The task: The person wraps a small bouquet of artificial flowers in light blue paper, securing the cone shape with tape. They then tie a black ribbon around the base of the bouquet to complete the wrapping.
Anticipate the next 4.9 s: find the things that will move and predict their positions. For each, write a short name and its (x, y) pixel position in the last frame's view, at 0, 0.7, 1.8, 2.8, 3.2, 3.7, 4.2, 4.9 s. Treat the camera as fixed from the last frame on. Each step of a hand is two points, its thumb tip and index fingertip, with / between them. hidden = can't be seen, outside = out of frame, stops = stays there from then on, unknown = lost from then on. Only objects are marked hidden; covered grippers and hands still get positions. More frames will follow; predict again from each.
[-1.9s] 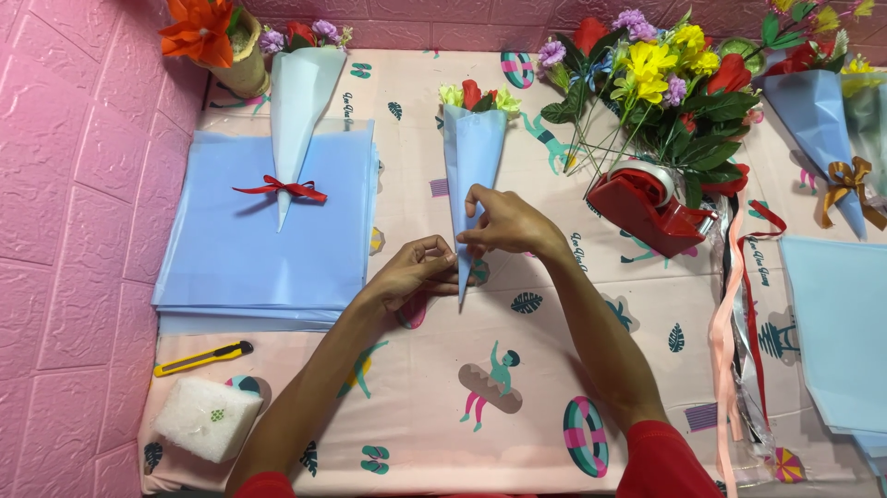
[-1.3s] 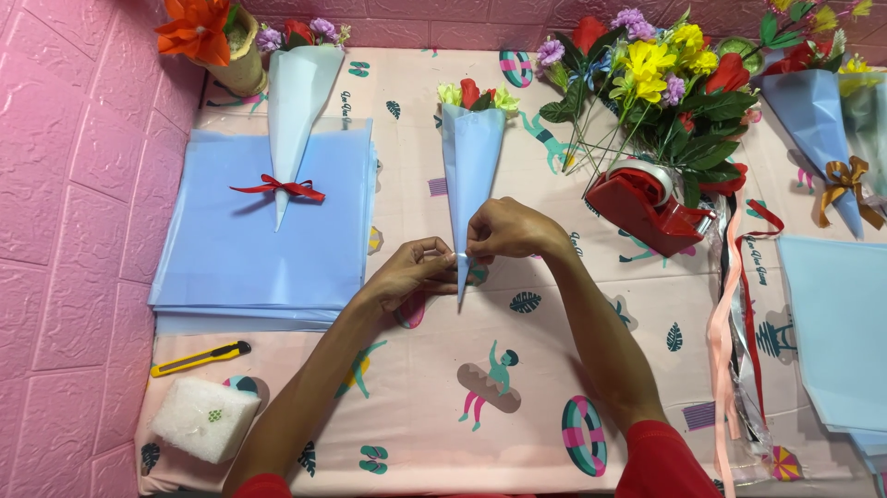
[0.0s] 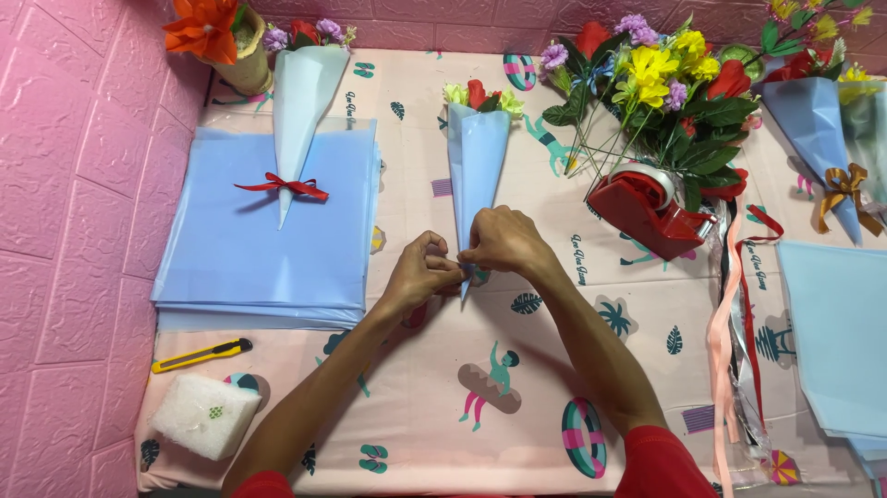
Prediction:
black ribbon: (730, 329) (730, 329) (730, 329) (730, 329) (737, 345) (743, 361) (735, 346) (517, 230)
left hand: (469, 279)/(449, 253) (469, 270)/(459, 256) (472, 287)/(458, 297) (484, 279)/(483, 260) (482, 280)/(487, 258) (479, 281)/(483, 258) (477, 279)/(484, 258) (484, 265)/(460, 201)
right hand: (459, 256)/(476, 258) (465, 254)/(491, 258) (494, 225)/(498, 219) (529, 218)/(534, 222) (716, 247)/(714, 251) (718, 255)/(731, 258) (726, 240)/(738, 245) (529, 227)/(513, 227)

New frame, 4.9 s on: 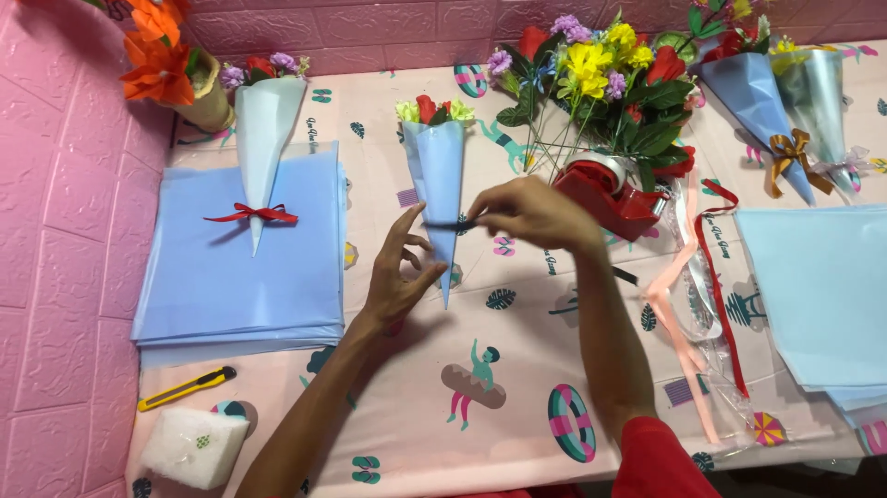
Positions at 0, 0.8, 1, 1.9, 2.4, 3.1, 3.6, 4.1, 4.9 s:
black ribbon: (468, 223) (455, 210) (454, 209) (448, 217) (454, 215) (456, 211) (440, 199) (445, 228) (447, 225)
peach ribbon: (663, 304) (663, 304) (663, 304) (570, 261) (655, 292) (672, 291) (674, 277) stops
white ribbon: (703, 311) (703, 311) (703, 311) (703, 311) (690, 262) (679, 217) (671, 254) stops
left hand: (447, 262)/(417, 204) (358, 223)/(367, 223) (346, 222)/(356, 221) (362, 220)/(372, 219) (370, 223)/(379, 223) (374, 222)/(383, 223) (399, 235)/(412, 235) (375, 227)/(382, 219) (364, 222)/(366, 215)
right hand: (483, 220)/(469, 222) (547, 212)/(531, 225) (564, 210)/(550, 224) (545, 253)/(548, 233) (633, 293)/(626, 286) (674, 269)/(667, 268) (440, 232)/(437, 170) (520, 229)/(517, 240) (539, 235)/(539, 241)

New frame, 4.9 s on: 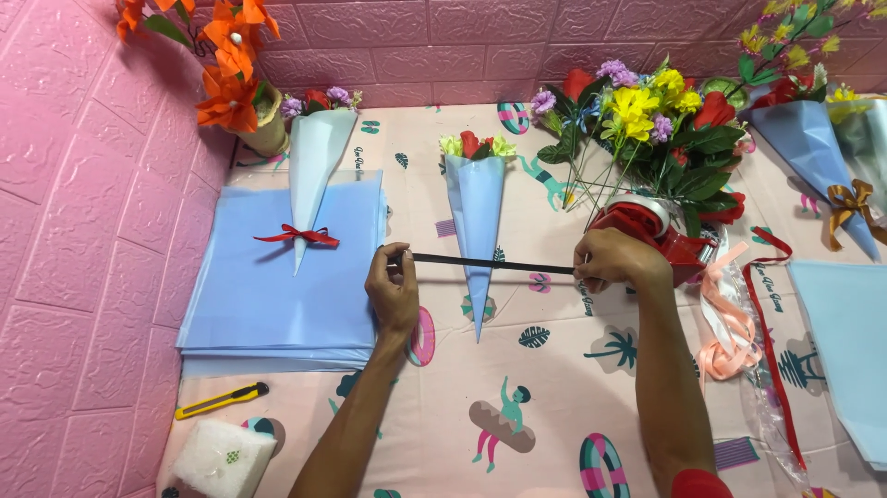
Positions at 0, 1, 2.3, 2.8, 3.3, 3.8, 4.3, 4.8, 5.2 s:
blue paper cone bouquet with red and pale yellow flowers: (475, 219) (471, 218) (460, 251) stops
black ribbon: (488, 263) (472, 277) (456, 281) (452, 285) (500, 274) (501, 268) (498, 286) (500, 289) (481, 266)
left hand: (406, 254)/(408, 247) (458, 281)/(460, 267) (449, 278)/(452, 276) (429, 285)/(427, 284) (424, 255)/(431, 242) (409, 251)/(425, 249) (446, 289)/(457, 282) (452, 273)/(454, 268) (450, 258)/(453, 256)
right hand: (579, 277)/(579, 283) (478, 251)/(494, 239) (499, 301)/(498, 285) (512, 286)/(513, 282) (542, 276)/(539, 273) (541, 255)/(524, 264) (511, 281)/(507, 278) (514, 278)/(512, 276) (508, 286)/(508, 290)

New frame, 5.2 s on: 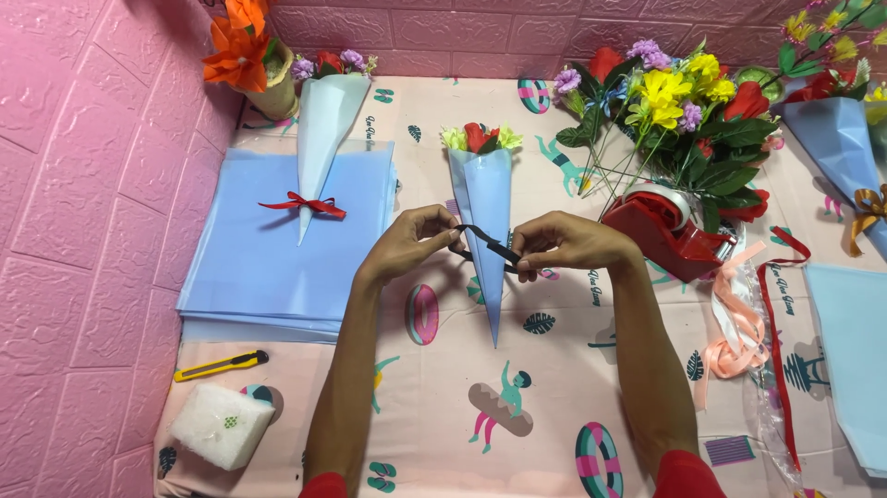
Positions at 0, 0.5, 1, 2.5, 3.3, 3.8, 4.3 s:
black ribbon: (492, 246) (502, 280) (486, 227) (479, 246) (482, 236) (483, 253) (480, 269)
left hand: (460, 236)/(464, 234) (450, 235)/(458, 227) (468, 224)/(477, 220) (480, 224)/(488, 230) (476, 230)/(481, 228) (429, 244)/(432, 248) (404, 266)/(413, 242)
right hand: (518, 269)/(518, 273) (528, 240)/(522, 242) (506, 234)/(498, 235) (488, 256)/(479, 260) (498, 245)/(487, 234) (530, 248)/(522, 247) (537, 267)/(529, 253)

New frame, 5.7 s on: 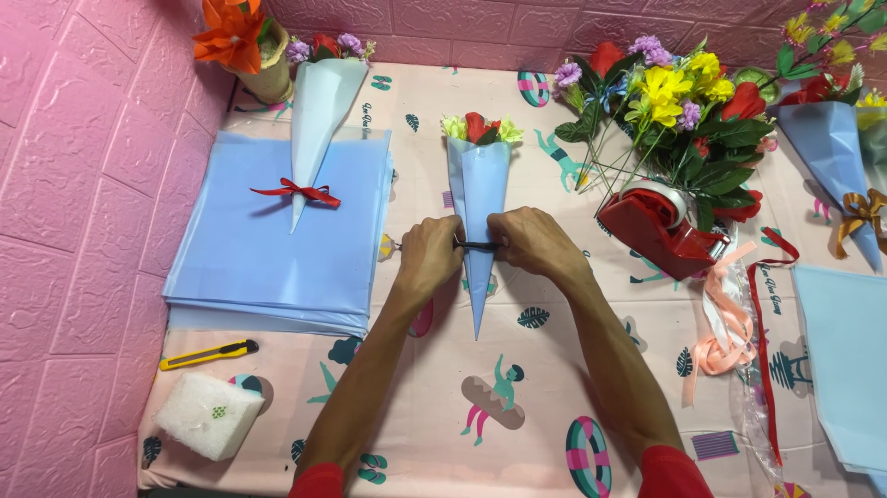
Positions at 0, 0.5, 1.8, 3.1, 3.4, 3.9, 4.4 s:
left hand: (453, 249)/(458, 242) (441, 257)/(450, 250) (451, 260)/(456, 255) (489, 260)/(490, 257) (478, 253)/(481, 251) (478, 261)/(482, 250) (475, 242)/(478, 233)
right hand: (505, 254)/(502, 248) (511, 248)/(507, 247) (505, 260)/(504, 259) (503, 256)/(512, 256) (491, 255)/(498, 263) (487, 264)/(491, 268) (489, 240)/(489, 245)

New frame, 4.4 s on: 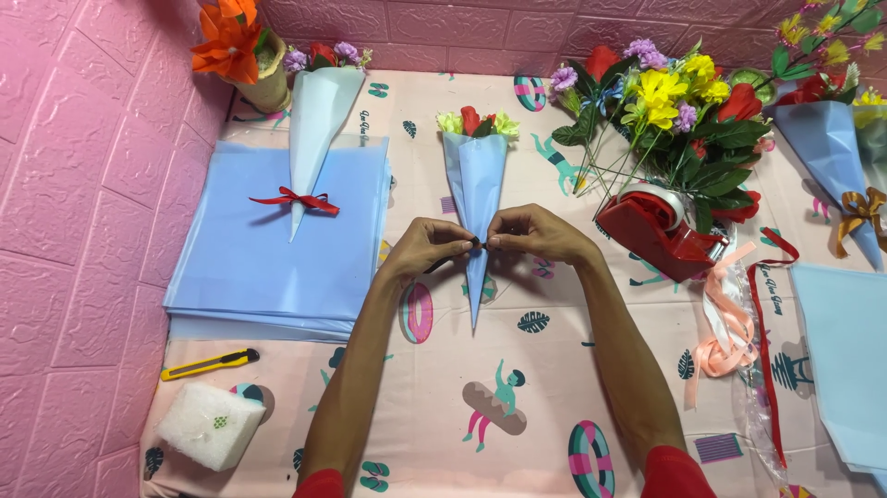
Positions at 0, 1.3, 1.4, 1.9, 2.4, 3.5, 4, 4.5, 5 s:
black ribbon: (478, 245) (482, 254) (483, 253) (480, 252) (485, 256) (497, 260) stops
left hand: (472, 246)/(476, 238) (472, 256)/(479, 249) (472, 256)/(479, 249) (479, 236)/(478, 250) (473, 258)/(475, 251) (489, 262)/(490, 262) stops
right hand: (486, 244)/(487, 250) (492, 259)/(486, 260) (491, 258)/(486, 260) (488, 235)/(492, 251) (497, 262)/(501, 262) (509, 260)/(502, 263) (517, 276)/(513, 275) (532, 230)/(529, 226) (511, 268)/(507, 267)

